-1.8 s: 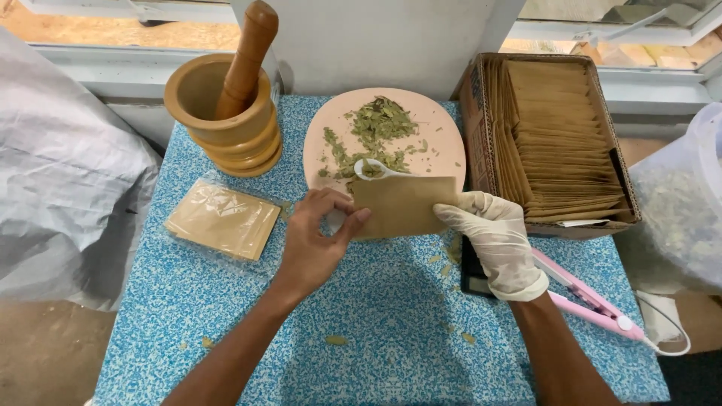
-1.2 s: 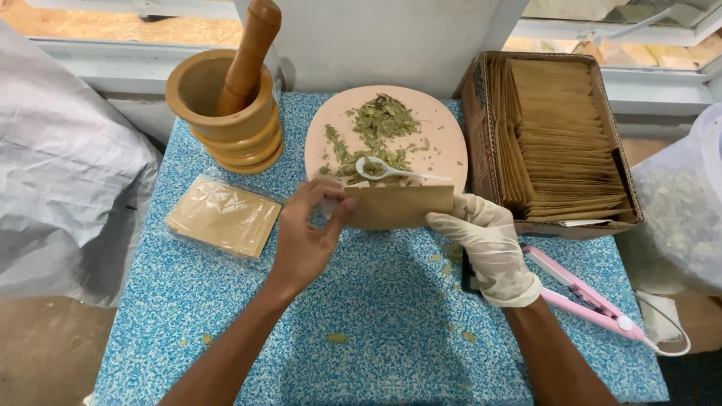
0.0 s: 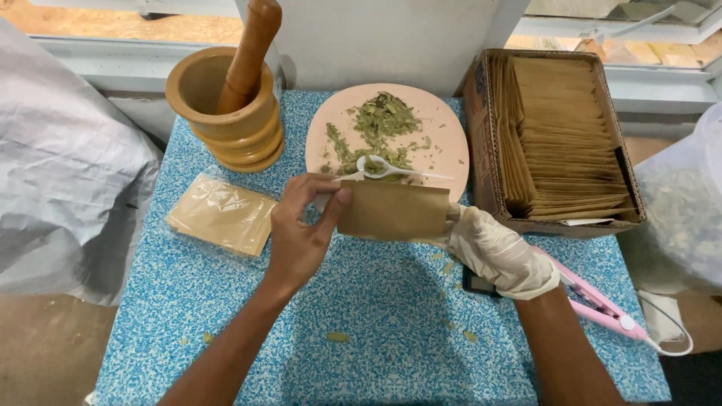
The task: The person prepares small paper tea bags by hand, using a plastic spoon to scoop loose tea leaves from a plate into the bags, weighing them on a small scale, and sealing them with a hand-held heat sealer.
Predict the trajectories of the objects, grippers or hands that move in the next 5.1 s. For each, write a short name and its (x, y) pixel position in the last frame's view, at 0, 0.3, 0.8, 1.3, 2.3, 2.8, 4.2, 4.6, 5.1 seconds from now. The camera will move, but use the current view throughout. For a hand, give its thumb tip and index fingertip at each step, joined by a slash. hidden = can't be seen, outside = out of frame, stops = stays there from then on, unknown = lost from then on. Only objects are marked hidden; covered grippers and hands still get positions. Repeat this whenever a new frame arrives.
brown paper pouch: (393, 210) (404, 203) (406, 197) (397, 229) (365, 246) (362, 244) (349, 227) stops
white filled tea bag: (324, 202) (331, 207) (340, 222) (338, 161) (399, 208) (399, 208) (427, 203) (412, 216) (412, 222)
left hand: (346, 190)/(344, 195) (355, 200)/(351, 200) (355, 203)/(351, 210) (366, 206)/(347, 176) (410, 277)/(401, 212) (408, 272)/(399, 211) (402, 249)/(374, 189) stops
right hand: (477, 196)/(417, 192) (496, 189)/(431, 195) (497, 186)/(426, 183) (450, 201)/(418, 210) (435, 234)/(397, 226) (422, 217)/(414, 230) (417, 205)/(432, 196) (401, 213)/(412, 210) (405, 225)/(420, 218)

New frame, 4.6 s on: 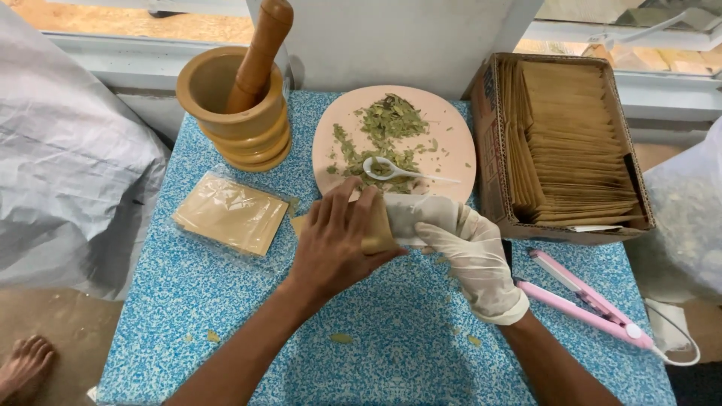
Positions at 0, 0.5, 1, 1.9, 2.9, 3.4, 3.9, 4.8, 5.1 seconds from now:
brown paper pouch: (352, 229) (352, 229) (358, 240) (376, 256) (384, 265) (384, 267) (394, 259) (394, 259) (391, 253)
white filled tea bag: (420, 218) (419, 223) (416, 238) hidden hidden hidden hidden hidden hidden
left hand: (411, 244)/(377, 187) (409, 245)/(379, 187) (411, 268)/(392, 203) (417, 304)/(416, 228) (430, 305)/(415, 247) (423, 307)/(411, 254) (422, 306)/(404, 225) (409, 290)/(404, 226) (406, 280)/(397, 218)
right hand: (409, 215)/(420, 212) (412, 227)/(427, 220) (415, 210)/(432, 193) (424, 318)/(410, 270) (393, 335)/(400, 278) (395, 339)/(363, 259) (413, 269)/(402, 220) (408, 220)/(394, 204) (406, 305)/(405, 273)

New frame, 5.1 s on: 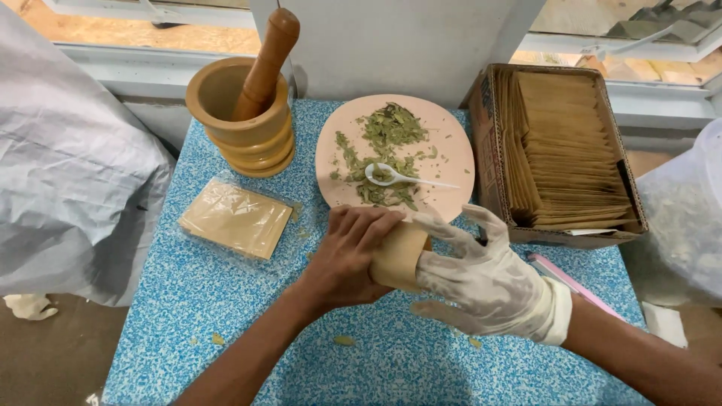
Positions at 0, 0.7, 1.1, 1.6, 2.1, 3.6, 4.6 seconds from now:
brown paper pouch: (393, 253) (385, 225) (385, 261) (395, 256) (400, 253) (392, 253) (399, 255)
pink heat sealer: (574, 286) (574, 286) (574, 286) (574, 286) (574, 286) (445, 231) (441, 236)
left hand: (407, 279)/(398, 219) (411, 278)/(375, 184) (397, 235)/(384, 240) (394, 229)/(393, 229) (396, 233)/(393, 234) (390, 233)/(395, 223) (404, 241)/(404, 230)
right hand: (408, 303)/(406, 271) (388, 237)/(400, 218) (401, 243)/(412, 230) (413, 228)/(422, 222) (449, 266)/(458, 239) (426, 255)/(441, 200) (419, 253)/(432, 226)

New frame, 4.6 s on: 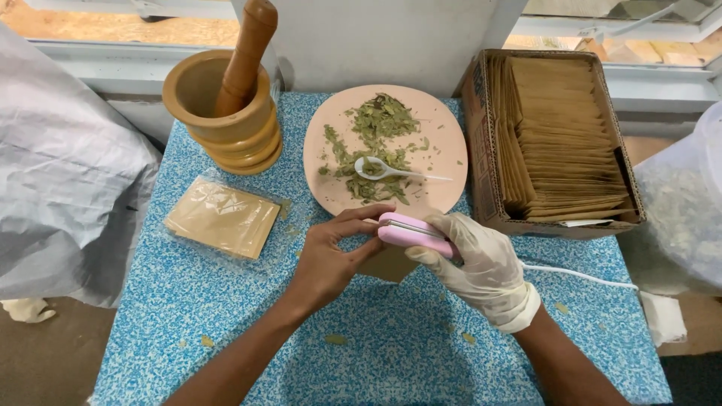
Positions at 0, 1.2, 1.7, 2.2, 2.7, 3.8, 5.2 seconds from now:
right hand: (410, 250)/(424, 222) (409, 233)/(422, 211) (418, 245)/(432, 225) (419, 248)/(432, 225) (422, 243)/(435, 222) stops

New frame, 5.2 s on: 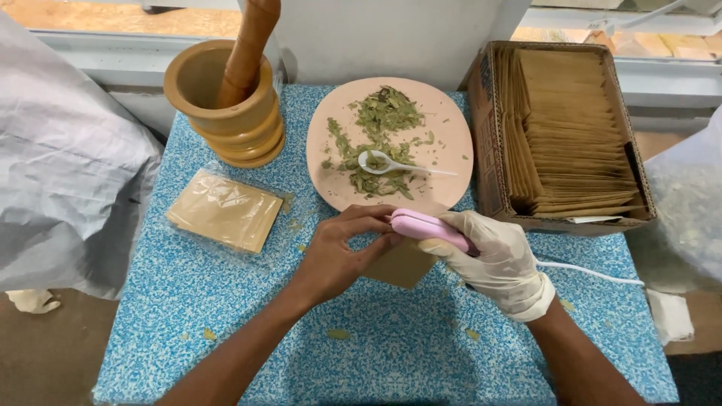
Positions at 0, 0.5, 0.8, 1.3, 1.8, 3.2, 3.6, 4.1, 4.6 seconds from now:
brown paper pouch: (402, 257) (402, 257) (401, 259) (402, 259) (402, 257) (403, 261) (402, 263) (395, 239) (393, 233)
pink heat sealer: (437, 230) (437, 230) (436, 232) (438, 232) (437, 232) (439, 232) (437, 234) (473, 211) (551, 268)
left hand: (396, 237)/(397, 233) (396, 238)/(397, 235) (397, 237)/(397, 234) (398, 236)/(398, 234) (397, 237)/(397, 234) (397, 237)/(397, 235) (398, 238)/(399, 235) (384, 226)/(390, 222) (380, 219)/(383, 216)
right hand: (429, 239)/(440, 219) (428, 241)/(440, 219) (429, 240)/(439, 219) (430, 241)/(441, 220) (431, 239)/(441, 218) (430, 237)/(440, 219) (429, 239)/(438, 220) (461, 231)/(474, 184) (534, 291)/(547, 241)

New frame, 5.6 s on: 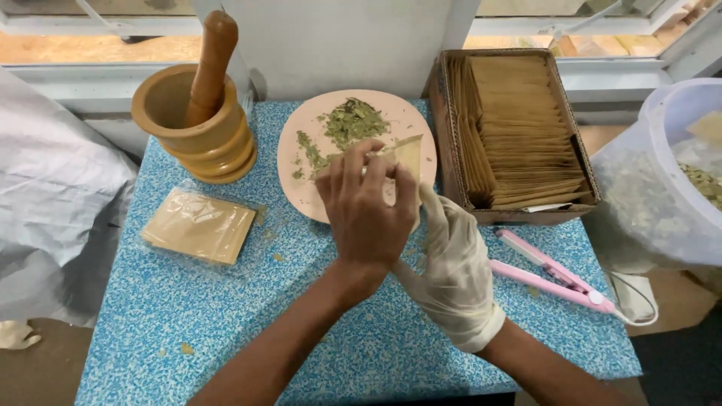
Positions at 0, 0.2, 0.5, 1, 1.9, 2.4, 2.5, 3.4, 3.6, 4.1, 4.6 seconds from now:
brown paper pouch: (399, 175) (441, 140) (542, 121) (527, 120) (503, 133) (494, 151) (491, 151) (481, 154) (480, 154) hidden hidden
left hand: (400, 168)/(396, 175) (438, 150)/(434, 159) (496, 159)/(501, 140) (471, 192)/(489, 170) (460, 183)/(479, 175) (454, 181)/(476, 174) (454, 180)/(476, 174) (447, 174)/(487, 145) (450, 167)/(490, 140) (464, 176)/(500, 158) (526, 216)/(525, 202)
right hand: (387, 250)/(431, 188) (443, 205)/(459, 171) (551, 150)/(563, 126) (531, 145)/(550, 123) (505, 154)/(521, 132) (499, 167)/(509, 148) (499, 164)/(508, 147) (490, 167)/(493, 150) (488, 167)/(490, 153) (525, 180)/(524, 168) (546, 219)/(545, 203)

